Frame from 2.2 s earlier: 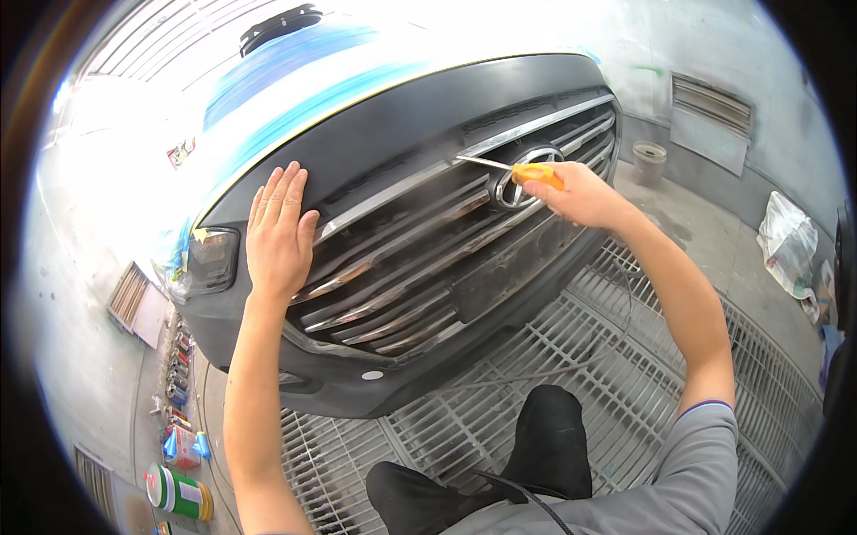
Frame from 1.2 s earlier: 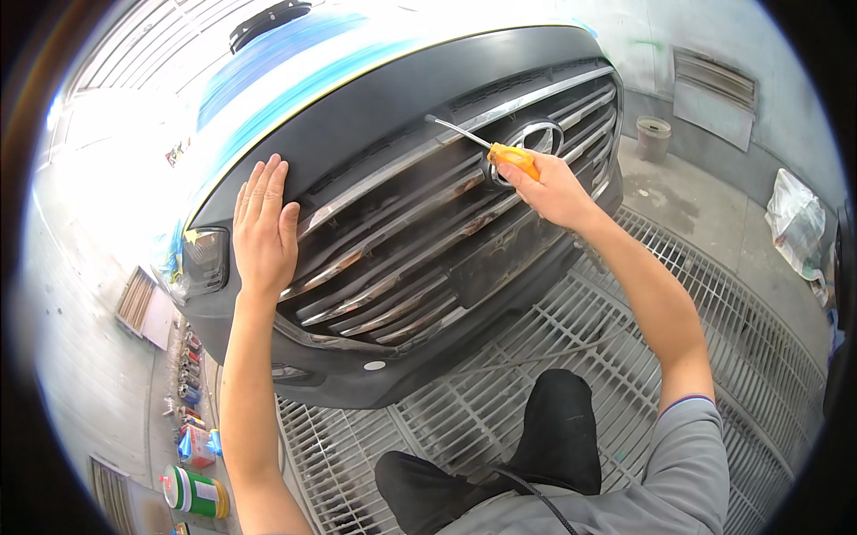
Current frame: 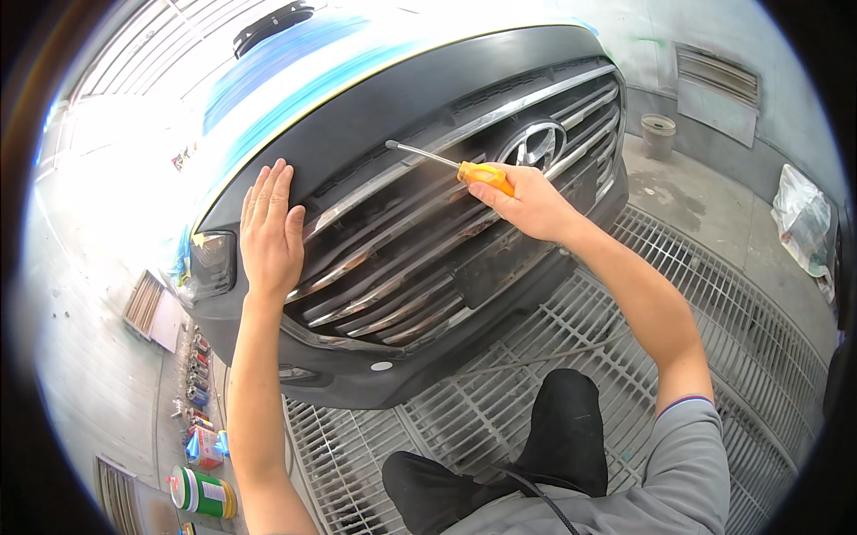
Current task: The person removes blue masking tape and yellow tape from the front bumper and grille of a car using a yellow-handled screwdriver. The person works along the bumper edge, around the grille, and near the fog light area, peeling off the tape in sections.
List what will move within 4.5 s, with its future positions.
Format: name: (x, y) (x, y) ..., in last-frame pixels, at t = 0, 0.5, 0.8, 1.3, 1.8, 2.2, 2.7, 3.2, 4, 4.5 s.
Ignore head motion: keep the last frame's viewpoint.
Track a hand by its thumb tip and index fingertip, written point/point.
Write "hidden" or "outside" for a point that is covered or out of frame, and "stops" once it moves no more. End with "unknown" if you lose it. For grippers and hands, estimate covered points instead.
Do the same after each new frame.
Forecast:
yellow-handled air blow gun with metal nozzle: (475, 174) (452, 186) (443, 191) (418, 203) (457, 189) (525, 154) (494, 173) (492, 176) (466, 191) (435, 209)
right hand: (470, 189)/(467, 175) (446, 200)/(444, 188) (436, 206)/(434, 193) (412, 219)/(412, 205) (452, 204)/(449, 187) (519, 165)/(516, 160) (486, 181)/(481, 174) (483, 182)/(477, 175) (456, 203)/(452, 193) (427, 223)/(425, 211)

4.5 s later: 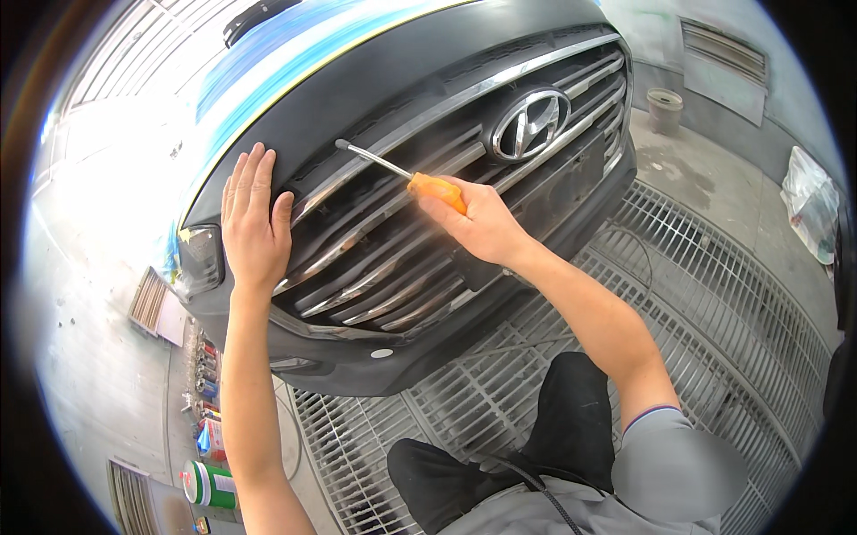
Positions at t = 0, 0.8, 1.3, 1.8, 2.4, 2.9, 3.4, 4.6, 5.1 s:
yellow-handled air blow gun with metal nozzle: (427, 187) (392, 207) (458, 177) (443, 185) (389, 220) (512, 147) (461, 177) (394, 198) (393, 217)
left hand: (286, 189)/(269, 150) (281, 187)/(270, 150) (278, 186)/(267, 150) (278, 186)/(267, 151) (277, 187)/(268, 152) (279, 189)/(268, 152) (289, 210)/(262, 167) (280, 232)/(250, 194) (276, 230)/(248, 194)
right hand: (418, 202)/(417, 189) (386, 223)/(387, 204) (448, 182)/(440, 183) (434, 197)/(425, 192) (387, 230)/(383, 216) (500, 150)/(489, 155) (450, 193)/(448, 180) (386, 220)/(391, 191) (383, 237)/(386, 204)

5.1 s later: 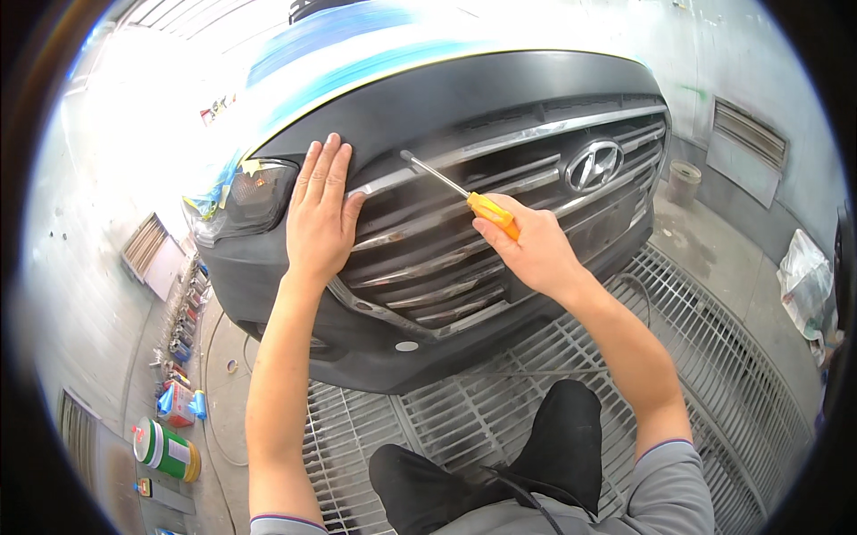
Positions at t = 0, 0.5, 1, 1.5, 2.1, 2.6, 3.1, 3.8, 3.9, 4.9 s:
yellow-handled air blow gun with metal nozzle: (485, 209) (456, 225) (450, 218) (439, 218) (458, 205) (446, 204) (451, 215) (473, 196) (470, 196) (442, 182)
left hand: (360, 190)/(346, 145) (352, 188)/(340, 143) (348, 187)/(336, 143) (346, 190)/(338, 145) (353, 200)/(339, 148) (355, 207)/(339, 151) (356, 219)/(336, 164) (350, 226)/(310, 191) (347, 229)/(306, 195) (348, 225)/(311, 181)
right hand: (475, 223)/(478, 197) (447, 239)/(451, 217) (443, 231)/(445, 215) (435, 231)/(434, 216) (452, 221)/(450, 208) (442, 222)/(443, 210) (450, 229)/(446, 210) (468, 216)/(466, 193) (466, 215)/(465, 193) (440, 204)/(447, 186)

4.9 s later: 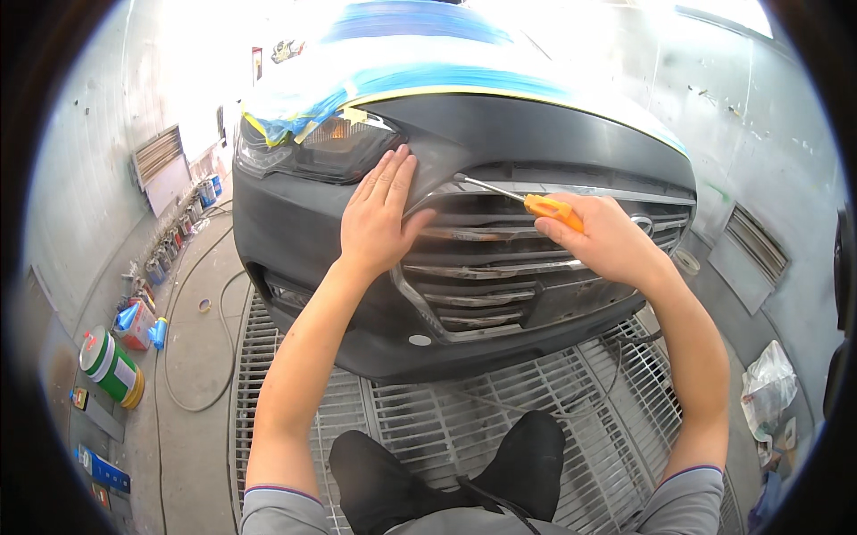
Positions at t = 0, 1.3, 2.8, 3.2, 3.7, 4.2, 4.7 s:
yellow-handled air blow gun with metal nozzle: (542, 207) (450, 269) (465, 354) (472, 365) (471, 381) (469, 341) (488, 380)
left hand: (426, 210)/(413, 156) (373, 212)/(377, 187) (377, 217)/(376, 184) (378, 217)/(375, 184) (371, 219)/(372, 185) (371, 212)/(362, 184) (384, 250)/(357, 219)
right hand: (540, 224)/(540, 211) (446, 290)/(471, 275) (462, 369)/(481, 353) (469, 379)/(486, 365) (471, 396)/(473, 377) (472, 371)/(461, 320) (493, 396)/(480, 366)

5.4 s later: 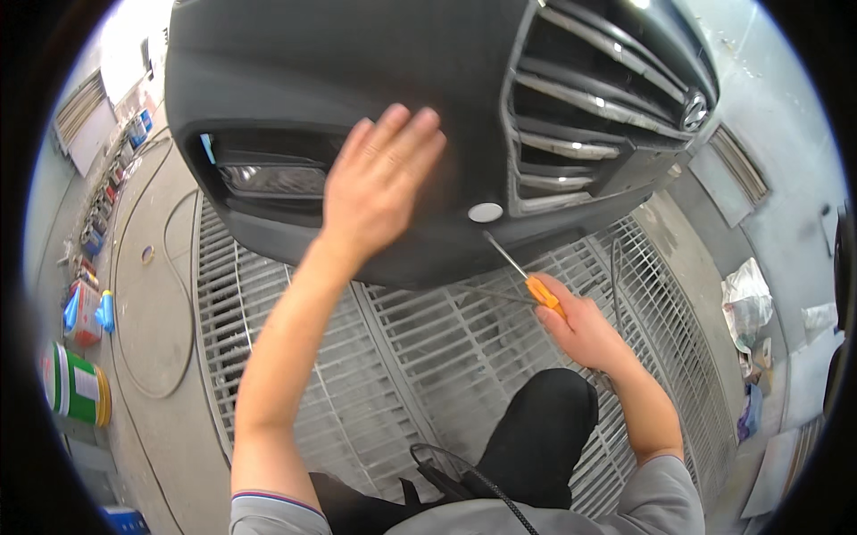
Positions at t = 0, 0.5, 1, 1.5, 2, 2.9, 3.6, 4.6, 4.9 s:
yellow-handled air blow gun with metal nozzle: (540, 290) (550, 267) (526, 318) (530, 309) (549, 318) (363, 220) (258, 174) (234, 224) (227, 212)
left hand: (413, 173)/(439, 140) (388, 235)/(407, 214) (293, 28)/outside (398, 44)/outside (474, 168)/(460, 120) (224, 134)/(190, 109) (222, 162)/(188, 148) (216, 189)/(206, 167) (213, 186)/(199, 165)
right hand: (541, 316)/(537, 278) (541, 297)/(549, 254) (525, 345)/(523, 302) (534, 335)/(520, 296) (552, 344)/(544, 304) (350, 248)/(372, 198) (247, 203)/(265, 156) (228, 241)/(243, 219) (220, 233)/(236, 207)

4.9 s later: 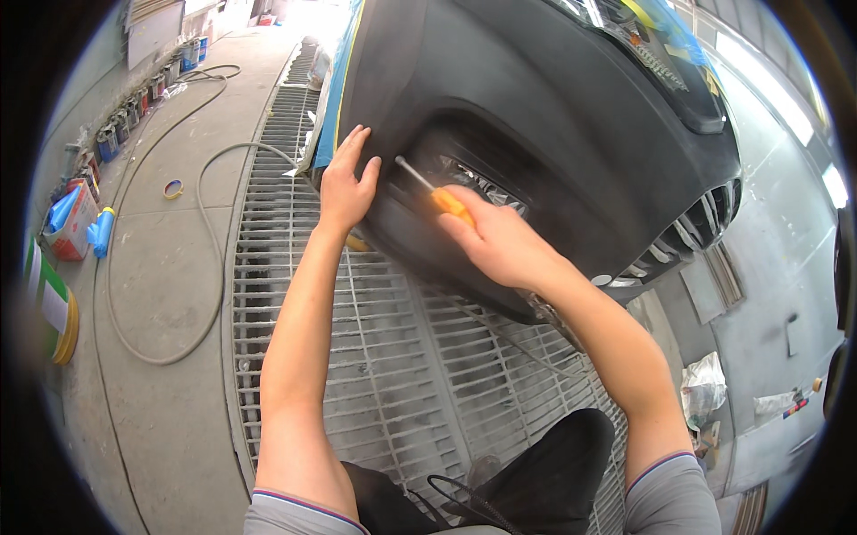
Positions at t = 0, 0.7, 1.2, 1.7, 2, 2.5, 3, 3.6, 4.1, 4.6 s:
yellow-handled air blow gun with metal nozzle: (447, 202) (565, 218) (598, 262) (593, 274) (587, 282) (591, 299) (582, 307) (585, 301) (572, 312) (589, 294)
left hand: (377, 158)/(368, 127) (411, 138)/(407, 97) (407, 135)/(402, 98) (567, 171)/(587, 139) (538, 119)/(557, 83) (498, 102)/(485, 63) (597, 174)/(616, 162) (395, 134)/(380, 98) stops
right hand: (445, 220)/(447, 201) (560, 239)/(560, 208) (589, 280)/(594, 249) (583, 290)/(590, 256) (576, 299)/(583, 264) (577, 318)/(586, 279) (571, 324)/(580, 285) (575, 315)/(581, 286) (567, 326)/(572, 297) (579, 309)/(586, 277)

